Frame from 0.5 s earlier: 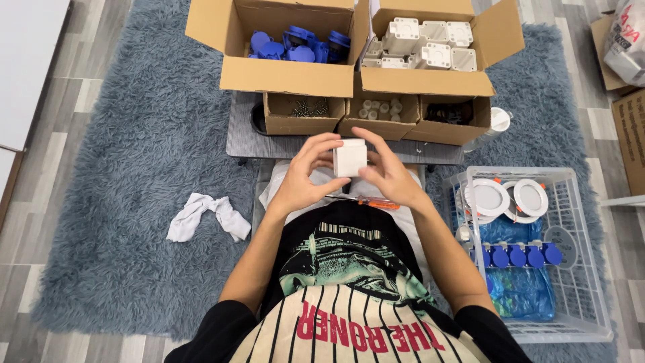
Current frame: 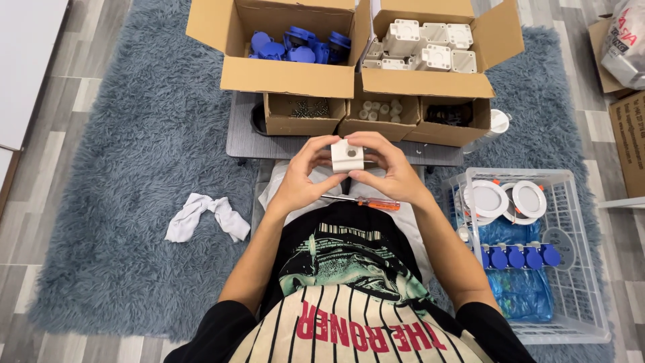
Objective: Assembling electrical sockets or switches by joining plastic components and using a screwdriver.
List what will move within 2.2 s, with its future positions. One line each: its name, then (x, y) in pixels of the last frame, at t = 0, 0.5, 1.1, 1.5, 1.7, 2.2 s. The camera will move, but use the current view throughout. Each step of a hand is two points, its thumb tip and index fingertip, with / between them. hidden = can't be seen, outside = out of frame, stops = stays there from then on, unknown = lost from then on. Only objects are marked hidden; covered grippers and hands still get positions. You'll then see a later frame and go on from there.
white plastic socket housing: (347, 156) (392, 65) (408, 53) (414, 52) stops
left hand: (346, 177)/(339, 139) (345, 174)/(341, 141) (362, 191)/(365, 171) (363, 203)/(359, 194) (321, 243)/(319, 231) (269, 317)/(268, 308)
right hand: (350, 175)/(348, 141) (394, 77)/(401, 41) (398, 55)/(407, 47) (508, 160)/(516, 146) (530, 236)/(538, 243) (500, 284)/(514, 288)

